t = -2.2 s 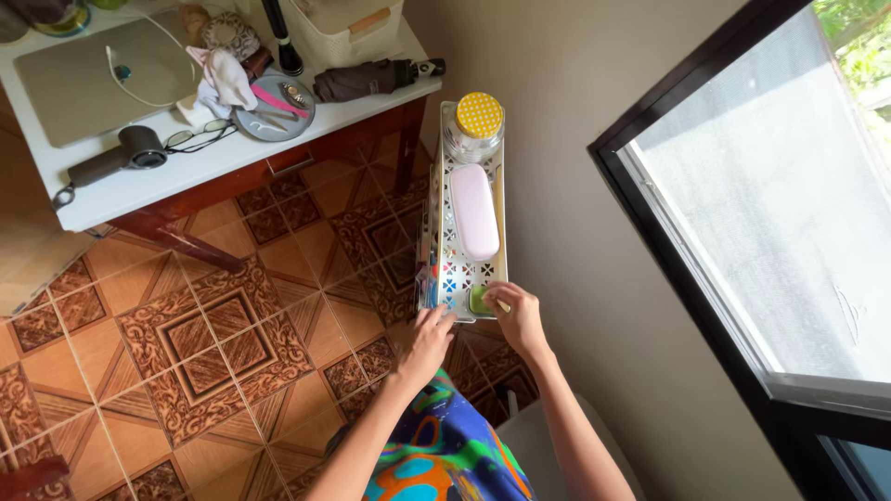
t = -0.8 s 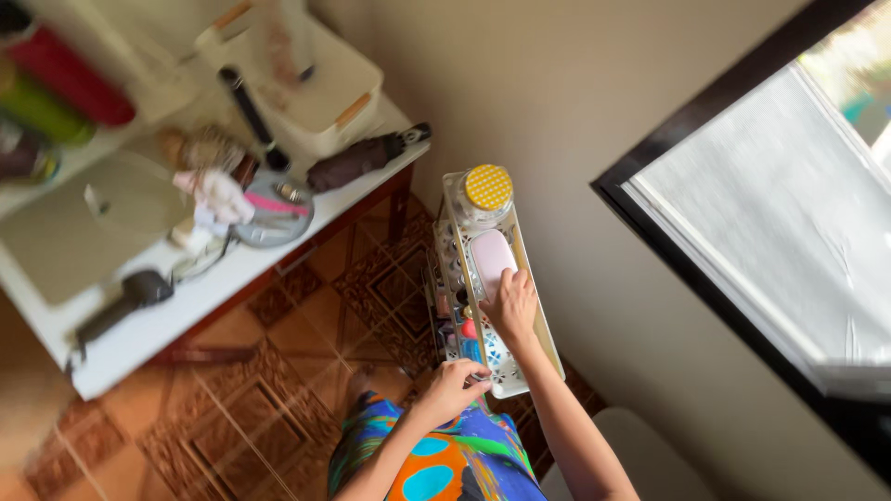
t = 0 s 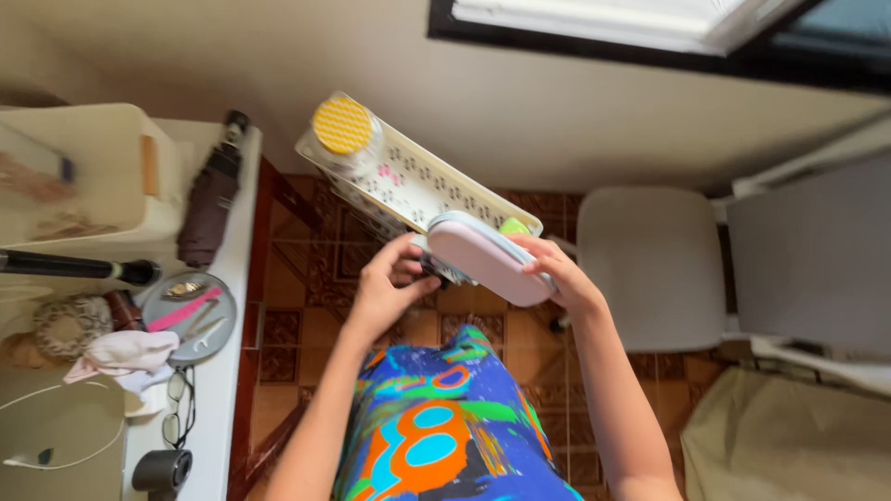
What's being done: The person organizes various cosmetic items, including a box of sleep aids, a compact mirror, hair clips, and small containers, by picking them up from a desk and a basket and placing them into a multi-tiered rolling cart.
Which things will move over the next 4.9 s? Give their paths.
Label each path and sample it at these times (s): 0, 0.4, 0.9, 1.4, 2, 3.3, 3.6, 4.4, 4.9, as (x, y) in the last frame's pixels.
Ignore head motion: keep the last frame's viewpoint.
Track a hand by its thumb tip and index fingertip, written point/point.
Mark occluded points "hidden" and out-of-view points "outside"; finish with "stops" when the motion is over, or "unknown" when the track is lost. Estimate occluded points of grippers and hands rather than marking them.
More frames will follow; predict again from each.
pale pink zippered case: (487, 260) (501, 294) (531, 339) (583, 416) (552, 457) (591, 455) (582, 460) outside outside
left hand: (434, 279)/(420, 245) (458, 306)/(450, 265) (470, 330)/(451, 303) (504, 383)/(480, 353) (495, 429)/(473, 400) (557, 449)/(531, 417) (548, 450)/(520, 415) (428, 492)/(400, 461) (433, 491)/(399, 458)
right hand: (532, 266)/(502, 239) (528, 291)/(504, 271) (575, 296)/(561, 272) (596, 348)/(587, 311) (573, 359)/(560, 332) (611, 364)/(599, 345) (608, 369)/(596, 348) (498, 430)/(482, 395) (474, 423)/(464, 379)

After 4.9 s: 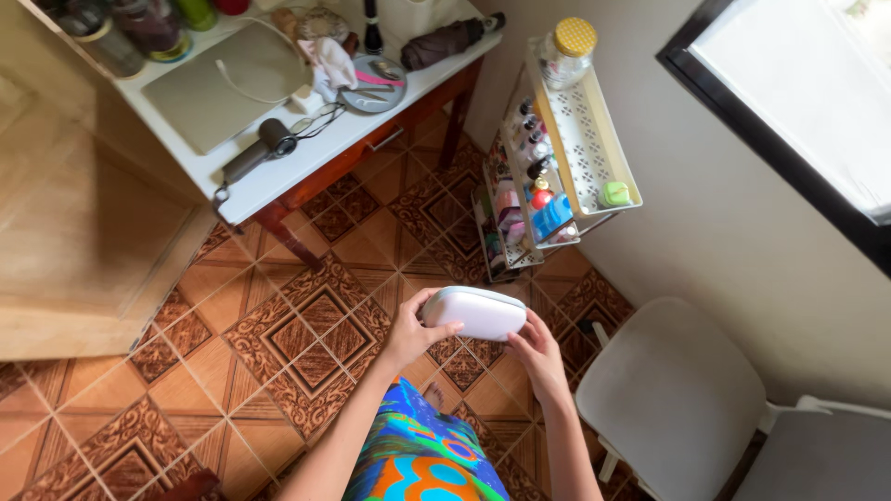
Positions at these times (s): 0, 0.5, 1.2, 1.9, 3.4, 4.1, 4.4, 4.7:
pale pink zippered case: (473, 313) (472, 287) (503, 265) (516, 280) (555, 298) hidden hidden hidden
left hand: (460, 329)/(451, 298) (461, 301)/(462, 272) (499, 269)/(494, 252) (511, 287)/(507, 272) (552, 303)/(561, 292) (558, 306)/(559, 305) (568, 303)/(568, 288) (568, 293)/(567, 286)
right hand: (510, 333)/(522, 305) (516, 333)/(528, 320) (534, 333)/(538, 332) (533, 330)/(537, 326) (570, 324)/(571, 317) (573, 316)/(578, 308) (580, 310)/(586, 307) (581, 310)/(584, 305)

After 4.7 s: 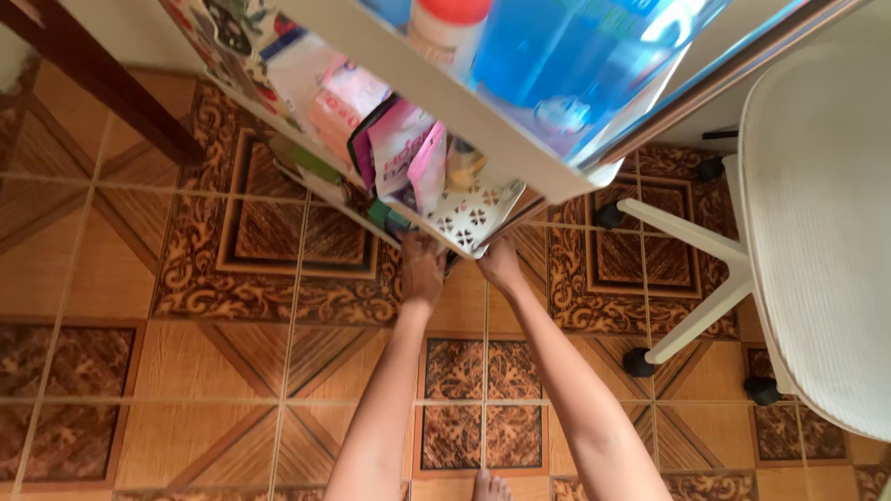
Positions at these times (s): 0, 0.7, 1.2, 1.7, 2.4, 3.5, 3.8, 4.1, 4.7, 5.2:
left hand: (436, 239)/(424, 226) (423, 338)/(402, 308) (251, 499)/(156, 431) unknown
right hand: (474, 244)/(473, 232) (468, 304)/(463, 282) (368, 478)/(369, 447) unknown

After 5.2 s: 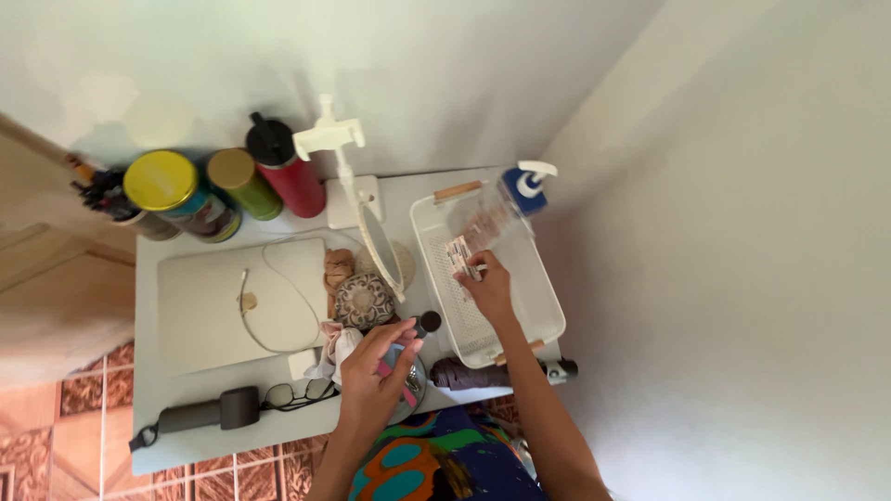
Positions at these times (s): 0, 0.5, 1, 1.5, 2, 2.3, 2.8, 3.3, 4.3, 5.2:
bunch of small white packets: (461, 259) (486, 409) outside outside outside outside outside outside outside outside
left hand: (419, 346)/(412, 320) (451, 403)/(448, 356) (419, 473)/(420, 455) outside outside outside outside outside outside outside
right hand: (457, 278)/(472, 267) (489, 368)/(506, 346) (407, 492)/(429, 475) outside outside outside outside outside outside outside

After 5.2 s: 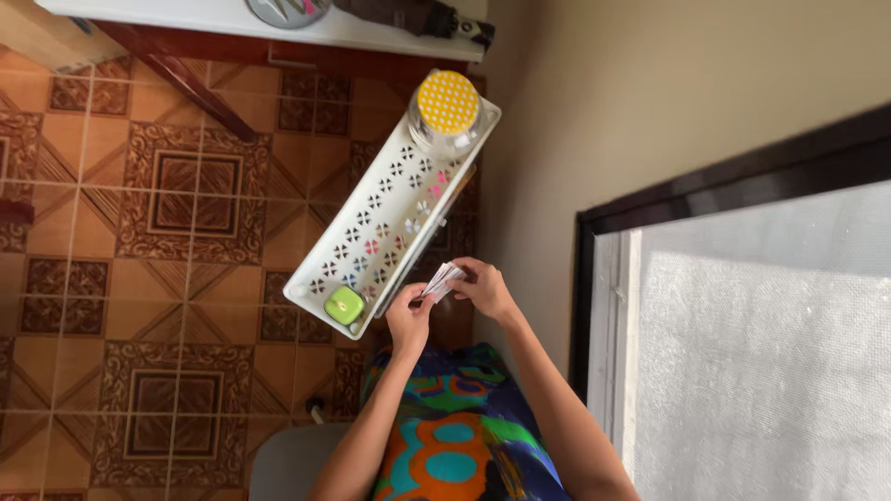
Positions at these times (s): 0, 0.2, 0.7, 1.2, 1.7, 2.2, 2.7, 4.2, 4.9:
bunch of small white packets: (443, 281) (431, 267) hidden hidden hidden hidden hidden hidden hidden
left hand: (432, 297)/(427, 289) (424, 275)/(416, 266) (422, 273)/(413, 249) (421, 264)/(413, 250) (424, 269)/(416, 249) (423, 265)/(415, 258) (418, 304)/(418, 275) (52, 302)/(57, 274) (65, 94)/(75, 79)
right hand: (449, 283)/(451, 260) (441, 263)/(443, 251) (434, 257)/(433, 245) (435, 258)/(439, 252) (430, 257)/(435, 246) (445, 254)/(449, 256) (427, 257)/(426, 253) (138, 266)/(145, 250) (157, 42)/(167, 31)

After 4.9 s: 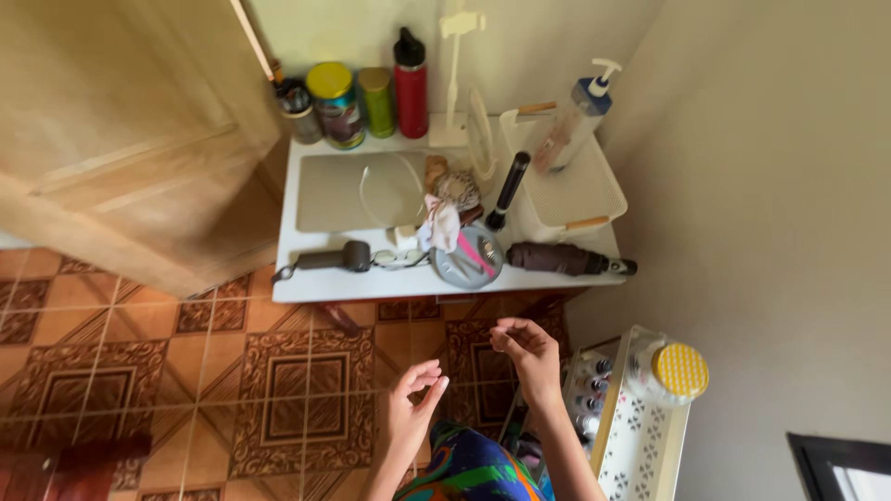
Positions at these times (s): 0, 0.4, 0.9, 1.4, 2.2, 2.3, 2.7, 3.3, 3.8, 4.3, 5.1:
clear zip bag of small pink items: (557, 143) (557, 143) (557, 143) (557, 143) (557, 143) (557, 143) (557, 143) (524, 151) (571, 162) (551, 244) (452, 370)
left hand: (445, 377)/(438, 362) (450, 285)/(444, 275) (464, 249)/(465, 241) (489, 194)/(491, 190) (499, 197)/(501, 196) (495, 191)/(497, 189) (498, 130)/(502, 125) (525, 118)/(522, 119) (537, 133)/(539, 91) (537, 239)/(551, 234) (434, 375)/(441, 372)
right hand: (501, 331)/(501, 320) (497, 266)/(498, 261) (483, 251)/(484, 248) (531, 251)/(534, 249) (526, 246)/(530, 247) (527, 244)/(530, 244) (546, 168)/(562, 169) (537, 168)/(540, 168) (584, 184)/(585, 181) (573, 272)/(576, 269) (440, 438)/(447, 428)

